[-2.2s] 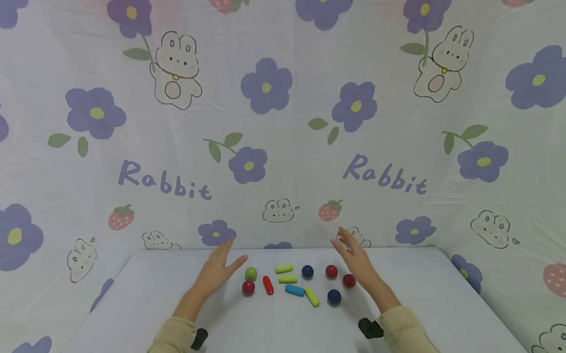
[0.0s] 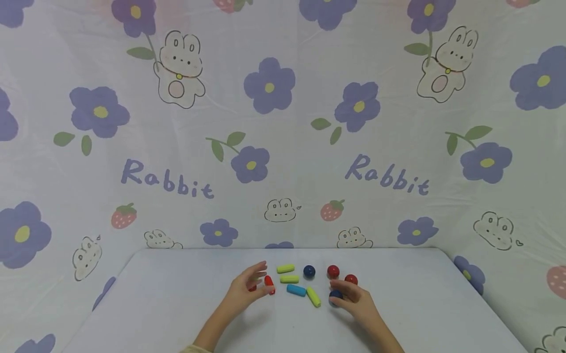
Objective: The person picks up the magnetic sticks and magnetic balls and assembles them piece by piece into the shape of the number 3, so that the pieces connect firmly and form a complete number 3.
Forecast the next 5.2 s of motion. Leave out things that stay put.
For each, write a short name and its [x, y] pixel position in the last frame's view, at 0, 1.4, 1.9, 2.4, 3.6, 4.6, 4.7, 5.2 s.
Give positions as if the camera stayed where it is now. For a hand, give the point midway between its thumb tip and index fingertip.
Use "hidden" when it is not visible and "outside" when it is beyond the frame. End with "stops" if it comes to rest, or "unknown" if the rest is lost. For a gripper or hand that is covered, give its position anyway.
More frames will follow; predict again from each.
light blue magnetic stick: [296, 290] [296, 290] [296, 290] [297, 291] [298, 295] [297, 297] [296, 297] [294, 303]
left hand: [275, 266] [293, 272] [297, 273] [299, 275] [301, 284] [298, 285] [298, 285] [295, 291]

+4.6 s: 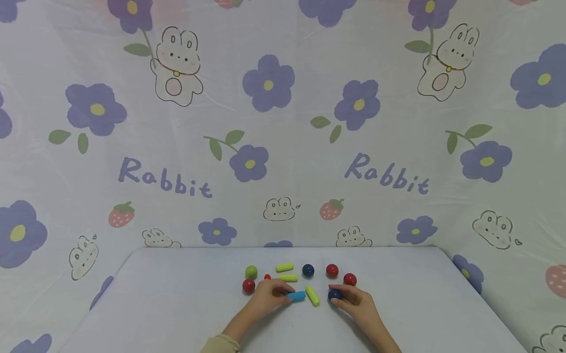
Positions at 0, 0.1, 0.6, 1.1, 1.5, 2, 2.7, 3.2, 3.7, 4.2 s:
light blue magnetic stick: [296, 296] [295, 296] [293, 302] [293, 312] [293, 315] stops
dark blue magnetic ball: [334, 295] [334, 295] [334, 295] [334, 295] [336, 294] [336, 293] [337, 292] [335, 291] [324, 295] [312, 307]
left hand: [297, 284] [297, 284] [294, 290] [294, 297] stops
right hand: [332, 281] [332, 281] [332, 281] [332, 281] [333, 281] [334, 280] [335, 278] [334, 277] [324, 280] [314, 290]

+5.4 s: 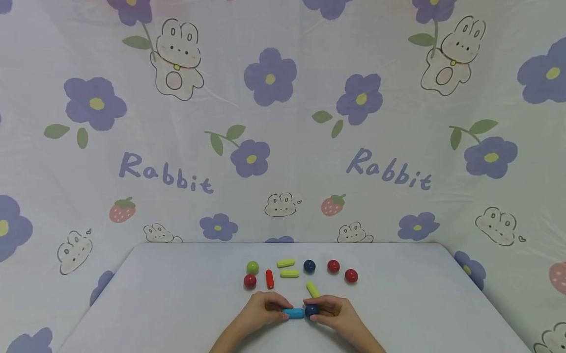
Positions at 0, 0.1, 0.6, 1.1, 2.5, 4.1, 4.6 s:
red magnetic ball: [249, 281] [249, 281] [249, 281] [249, 281] [249, 281] [256, 285] [266, 289]
left hand: [294, 298] [294, 299] [294, 298] [294, 297] [265, 262] [266, 273] [275, 278]

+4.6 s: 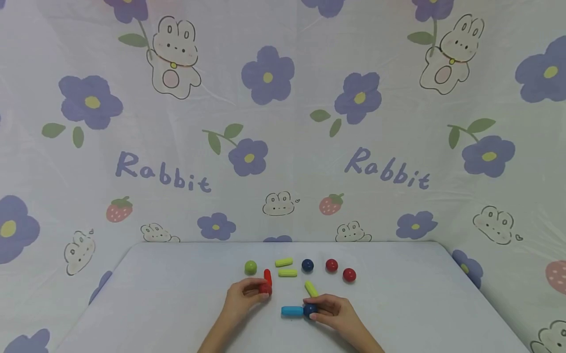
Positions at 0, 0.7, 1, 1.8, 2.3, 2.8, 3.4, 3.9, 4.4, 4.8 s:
red magnetic ball: [264, 288] [272, 302] [273, 305] stops
left hand: [274, 277] [280, 288] [281, 291] [282, 295] [282, 296] [287, 287] [297, 288] [300, 292] stops

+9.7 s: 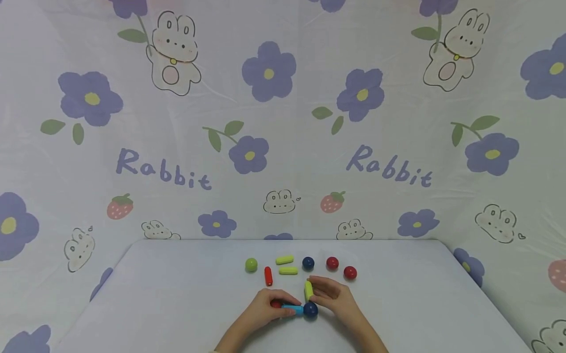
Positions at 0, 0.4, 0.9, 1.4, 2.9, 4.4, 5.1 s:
right hand: [314, 276] [315, 276] [315, 277] [315, 277] [317, 271] [311, 257] [311, 261]

